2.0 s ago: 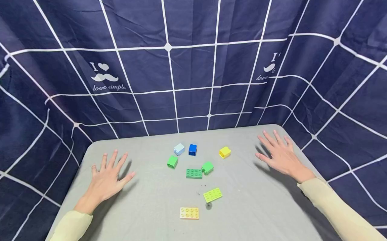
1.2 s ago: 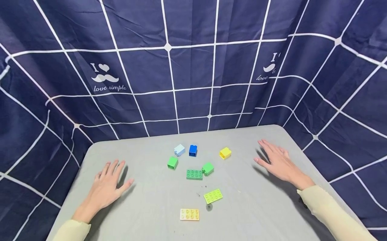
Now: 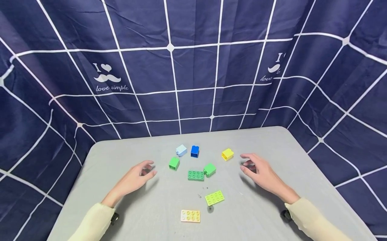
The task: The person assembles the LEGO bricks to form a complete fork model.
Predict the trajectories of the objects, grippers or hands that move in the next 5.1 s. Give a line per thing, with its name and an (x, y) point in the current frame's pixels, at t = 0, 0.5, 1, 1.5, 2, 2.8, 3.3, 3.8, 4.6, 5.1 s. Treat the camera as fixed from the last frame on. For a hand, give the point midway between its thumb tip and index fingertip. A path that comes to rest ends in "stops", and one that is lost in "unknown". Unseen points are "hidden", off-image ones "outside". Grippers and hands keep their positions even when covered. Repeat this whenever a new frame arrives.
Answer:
green 2x2 brick: (174, 163) (174, 163) (174, 163) (174, 163) (174, 163) (172, 169) (171, 170) (171, 171) (160, 173) (156, 174)
left hand: (160, 168) (166, 161) (172, 160) (176, 159) (177, 162) (173, 168) (173, 168) (174, 173) (165, 176) (161, 176)
right hand: (248, 163) (235, 168) (224, 169) (217, 167) (215, 168) (213, 169) (213, 170) (213, 171) stops

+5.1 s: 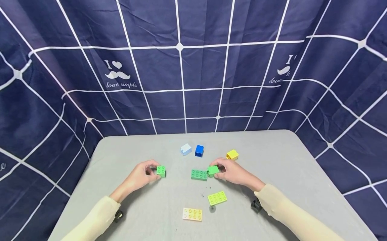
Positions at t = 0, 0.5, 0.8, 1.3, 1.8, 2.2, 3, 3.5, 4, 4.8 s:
green 2x2 brick: (213, 171) (213, 171) (213, 171) (213, 171) (214, 170) (213, 167) (207, 166) (203, 168) (196, 166) (186, 166)
right hand: (218, 174) (218, 174) (217, 172) (219, 174) (219, 172) (221, 169) (214, 167) (210, 170) (204, 169) (193, 169)

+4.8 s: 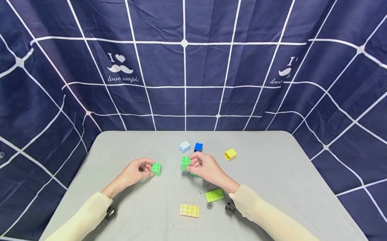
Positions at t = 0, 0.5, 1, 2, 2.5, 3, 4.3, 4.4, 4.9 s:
green 2x2 brick: (186, 163) (177, 162) (169, 162) (157, 162) (156, 163) stops
right hand: (193, 166) (185, 165) (176, 165) (165, 165) (163, 165) (163, 166) stops

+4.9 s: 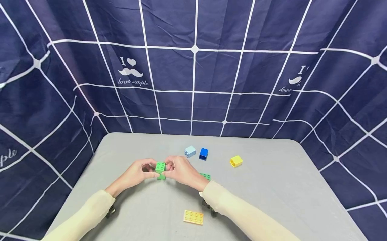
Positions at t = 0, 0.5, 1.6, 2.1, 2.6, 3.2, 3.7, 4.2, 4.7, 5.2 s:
left hand: (164, 173) (164, 175) (165, 173) (159, 171) (156, 183) (174, 202) (184, 207) (194, 214) (198, 221) (197, 222)
right hand: (168, 172) (169, 173) (168, 172) (170, 171) (177, 174) (191, 182) (210, 189) (223, 197) (229, 204) (228, 205)

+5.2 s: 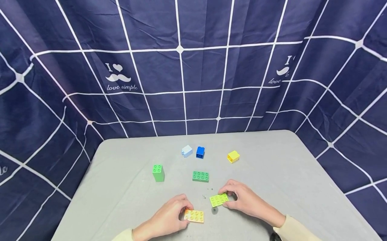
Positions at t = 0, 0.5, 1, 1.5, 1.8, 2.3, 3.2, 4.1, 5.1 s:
orange-yellow 2x4 plate: (194, 216) (194, 204) (194, 200) stops
left hand: (196, 220) (196, 209) (195, 204) stops
right hand: (226, 202) (226, 202) (227, 201) (227, 202) (227, 202) (223, 203) (221, 203) (227, 186) (245, 158)

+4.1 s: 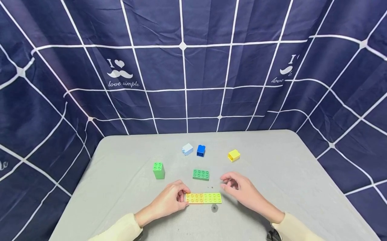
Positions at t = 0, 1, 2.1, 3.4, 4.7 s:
yellow 2x2 brick: (234, 155) (234, 155) (234, 155) (228, 161) (226, 179)
right hand: (227, 184) (246, 157) (242, 155) (236, 163) (233, 181)

